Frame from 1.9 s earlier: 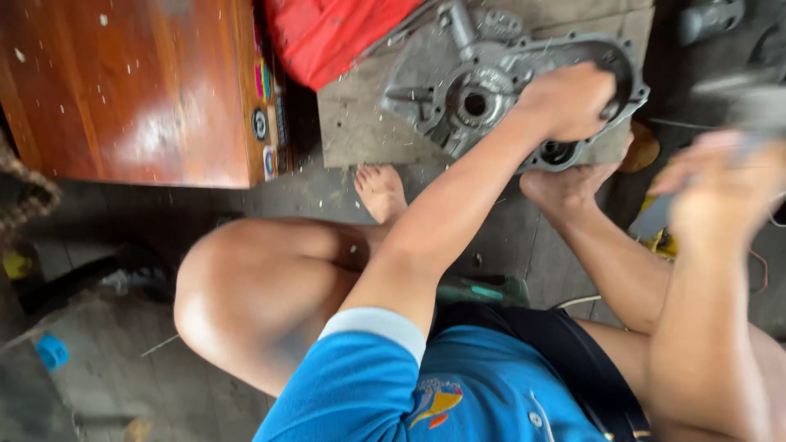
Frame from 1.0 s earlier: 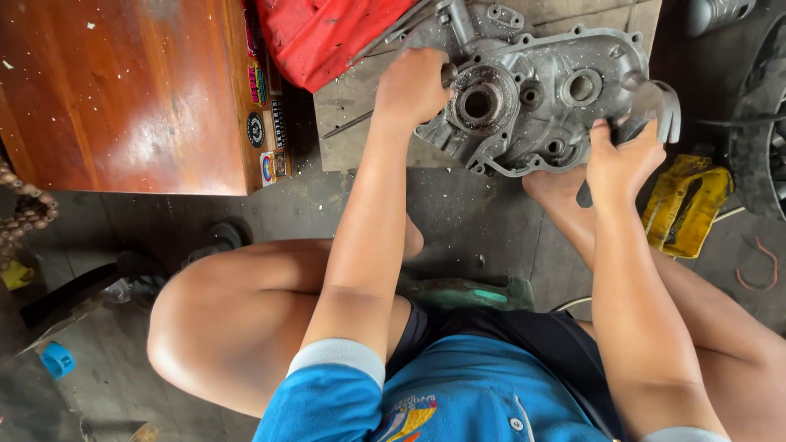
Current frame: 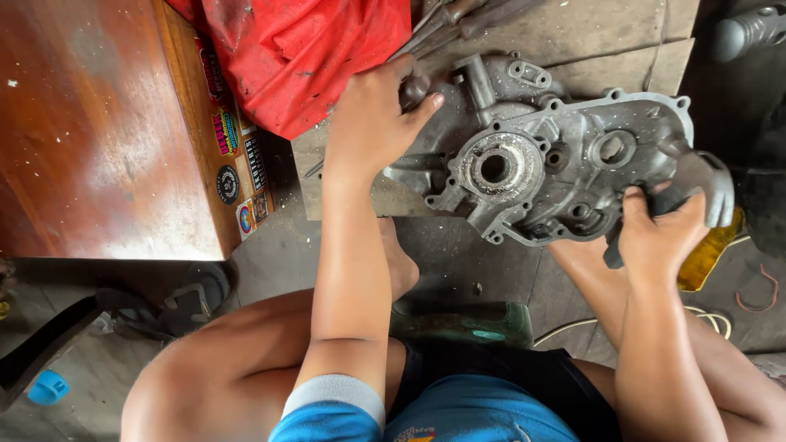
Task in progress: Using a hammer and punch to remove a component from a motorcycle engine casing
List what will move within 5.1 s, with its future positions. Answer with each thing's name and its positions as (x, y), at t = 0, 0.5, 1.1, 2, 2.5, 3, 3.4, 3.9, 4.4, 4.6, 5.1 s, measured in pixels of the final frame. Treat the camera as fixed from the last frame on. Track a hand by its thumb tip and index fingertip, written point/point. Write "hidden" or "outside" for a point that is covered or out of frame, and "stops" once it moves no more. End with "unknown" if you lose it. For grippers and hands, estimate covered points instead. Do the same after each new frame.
claw hammer: (688, 194) (695, 188) (686, 252) (705, 389) (644, 356) (738, 345) outside (717, 310) (744, 344) (718, 333) outside
long metal punch with handle: (375, 113) (460, 145) (616, 279) (578, 255) (571, 244) (590, 234) (617, 231) (610, 237) (608, 237) (593, 230) (598, 222)
left hand: (441, 99)/(414, 95) (528, 137)/(483, 141) (677, 276)/(642, 274) (616, 254)/(640, 244) (624, 265)/(606, 263) (631, 233)/(629, 247) (676, 225)/(656, 242) (678, 234)/(641, 244) (665, 235)/(635, 242) (628, 223)/(629, 229) (654, 235)/(654, 248)
right hand: (640, 188)/(660, 192) (645, 184)/(671, 175) (659, 251)/(670, 264) (671, 384)/(665, 365) (617, 335)/(622, 321) (674, 328)/(676, 297) (753, 349)/(757, 359) (686, 313)/(671, 300) (696, 332)/(695, 303) (695, 319)/(696, 297) (761, 340)/outside

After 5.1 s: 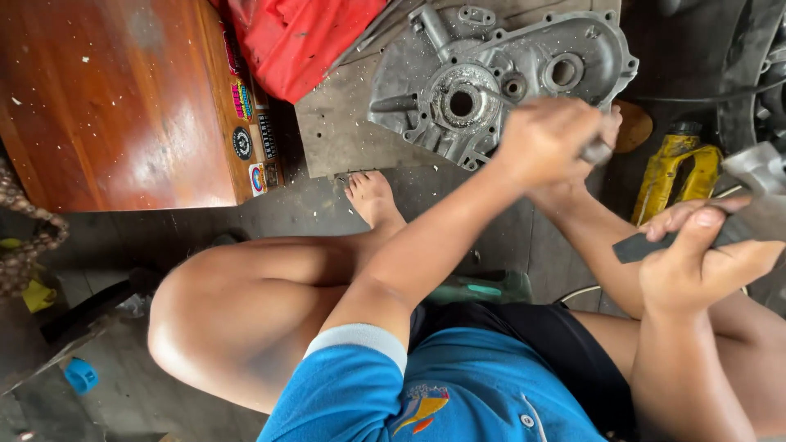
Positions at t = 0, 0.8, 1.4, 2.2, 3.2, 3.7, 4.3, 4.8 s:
gray metal engine casing: (496, 85) (497, 90) (489, 68) (480, 76) stops
claw hammer: (743, 215) (593, 145) (592, 57) (644, 300) (630, 317) (595, 294) (613, 196) (671, 139)
long metal punch with handle: (547, 123) (421, 72) (400, 113) (525, 176) (532, 169) (519, 168) (527, 127) (528, 82)
left hand: (594, 125)/(596, 137) (460, 78)/(450, 50) (475, 117)/(465, 106) (574, 198)/(558, 195) (586, 180)/(565, 189) (571, 185)/(546, 189) (582, 121)/(563, 135) (581, 81)/(566, 63)
right hand: (708, 208)/(739, 205) (563, 138)/(582, 138) (584, 62)/(584, 37) (607, 279)/(597, 279) (595, 298)/(605, 290) (566, 276)/(572, 268) (596, 203)/(600, 202) (621, 137)/(622, 129)

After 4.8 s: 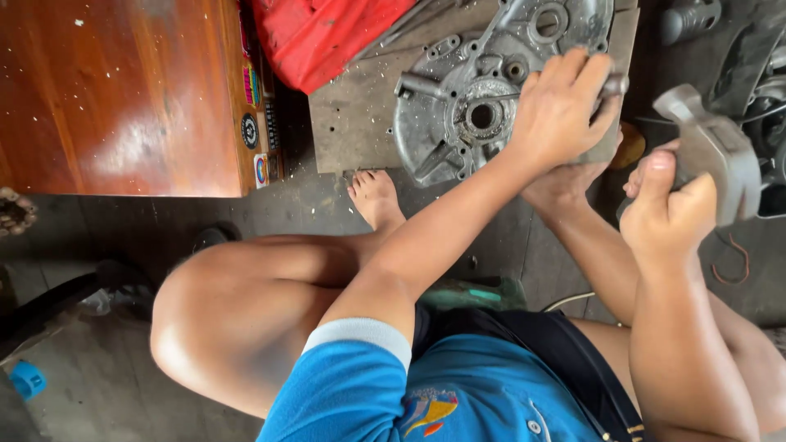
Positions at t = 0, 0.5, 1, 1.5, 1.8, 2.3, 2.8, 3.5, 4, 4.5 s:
claw hammer: (706, 160) (702, 221) (664, 256) (646, 261) (641, 265) (623, 262) (631, 256) (619, 291) (595, 269) (599, 270)
long metal punch with handle: (559, 92) (575, 163) (551, 185) (535, 182) (534, 184) (536, 185) (532, 203) (560, 197) (544, 193) (543, 181)
left hand: (611, 97)/(599, 78) (624, 163)/(637, 154) (616, 201)/(593, 198) (579, 194)/(559, 195) (569, 204)/(563, 199) (577, 220)/(554, 210) (568, 244)/(588, 212) (613, 219)/(590, 219) (600, 225)/(585, 210) (584, 218)/(572, 207)
right hand: (661, 154)/(654, 146) (665, 208)/(641, 234) (635, 245)/(606, 263) (617, 253)/(600, 263) (612, 254)/(597, 264) (594, 251)/(583, 251) (596, 253)/(588, 248) (600, 264)/(599, 268) (573, 250)/(576, 257) (581, 254)/(580, 262)

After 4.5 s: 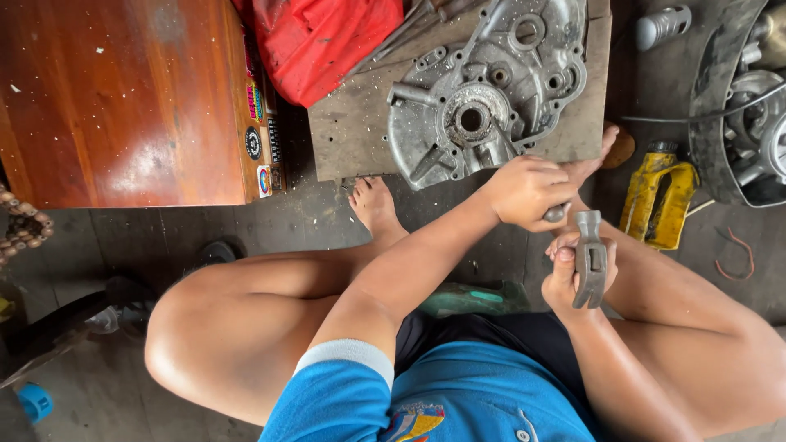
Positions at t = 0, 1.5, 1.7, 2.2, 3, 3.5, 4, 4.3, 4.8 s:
claw hammer: (589, 260) (613, 237) (617, 213) (619, 175) (650, 197) (665, 200) (648, 169) (639, 158) (649, 142)
long metal punch with handle: (531, 179) (543, 149) (542, 141) (541, 118) (546, 117) (546, 119) (548, 119) (542, 107) (546, 106)
left hand: (572, 212)/(561, 203) (586, 160)/(573, 166) (591, 148)/(575, 155) (572, 119)/(564, 106) (600, 118)/(595, 108) (606, 125)/(588, 113) (598, 128)/(591, 111) (586, 109)/(587, 96) (585, 103)/(583, 94)
right hand: (571, 245)/(571, 254) (590, 232)/(582, 230) (593, 211)/(592, 202) (593, 168)/(581, 164) (626, 187)/(614, 189) (636, 191)/(617, 203) (640, 168)/(621, 178) (620, 155)/(609, 173) (625, 135)/(607, 138)

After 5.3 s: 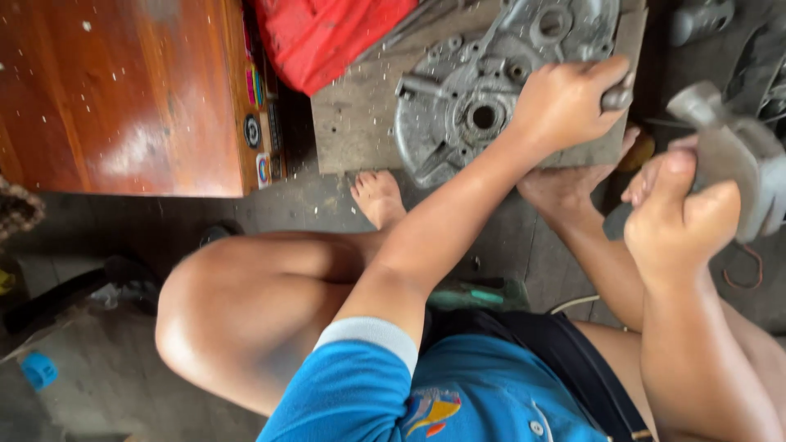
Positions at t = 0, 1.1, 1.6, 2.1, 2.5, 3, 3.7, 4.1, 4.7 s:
claw hammer: (727, 160) (682, 141) (694, 147) (714, 152) (652, 171) (650, 175) (651, 211) (647, 217) (627, 249)
long metal punch with handle: (567, 97) (559, 106) (562, 102) (577, 100) (565, 117) (561, 122) (543, 121) (546, 135) (541, 156)
left hand: (610, 105)/(607, 91) (620, 107)/(610, 95) (618, 99)/(609, 85) (624, 109)/(620, 94) (616, 110)/(614, 97) (610, 124)/(603, 113) (596, 127)/(585, 120) (601, 150)/(591, 145) (583, 161)/(581, 157)
right hand: (656, 155)/(632, 176) (656, 146)/(642, 132) (656, 143)/(644, 123) (668, 149)/(652, 160) (626, 161)/(622, 133) (616, 169)/(615, 138) (621, 201)/(612, 203) (619, 208)/(610, 206) (605, 235)/(596, 232)

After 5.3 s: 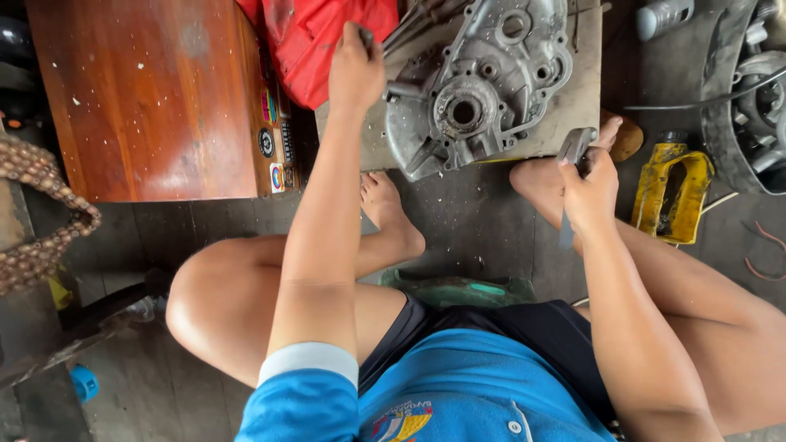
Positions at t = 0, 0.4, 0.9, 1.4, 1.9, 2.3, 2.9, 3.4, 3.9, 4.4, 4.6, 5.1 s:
gray metal engine casing: (480, 81) (480, 81) (480, 81) (484, 74) (520, 112) (505, 75) (456, 60) (406, 107) stops
claw hammer: (574, 166) (574, 132) (568, 123) stops
long metal punch with handle: (366, 43) (378, 51) (404, 18) hidden hidden hidden hidden hidden hidden hidden hidden hidden
small yellow brush: (497, 160) (497, 160) (497, 160) (497, 160) (497, 160) (497, 160) (510, 162) (480, 207) (424, 131) (431, 129) (419, 135) (440, 170)
left hand: (374, 42)/(367, 40) (385, 58)/(378, 44) (412, 12)/(398, 23) (409, 84)/(393, 62) (417, 138)/(405, 120) (447, 102)/(422, 82) (413, 76)/(386, 63) (362, 110)/(338, 90) (359, 78)/(334, 82) (366, 74)/(340, 69) (369, 72)/(340, 63) (373, 70)/(347, 56)
right hand: (566, 162)/(575, 163) (565, 145)/(587, 128) (587, 85)/(590, 78) (566, 57)/(585, 82) (580, 100)/(580, 88) (567, 134)/(575, 130) (492, 179)/(491, 181) (487, 220)/(490, 211) (443, 162)/(427, 131) (460, 157)/(437, 128) (450, 161)/(428, 133) (450, 183)/(445, 158)

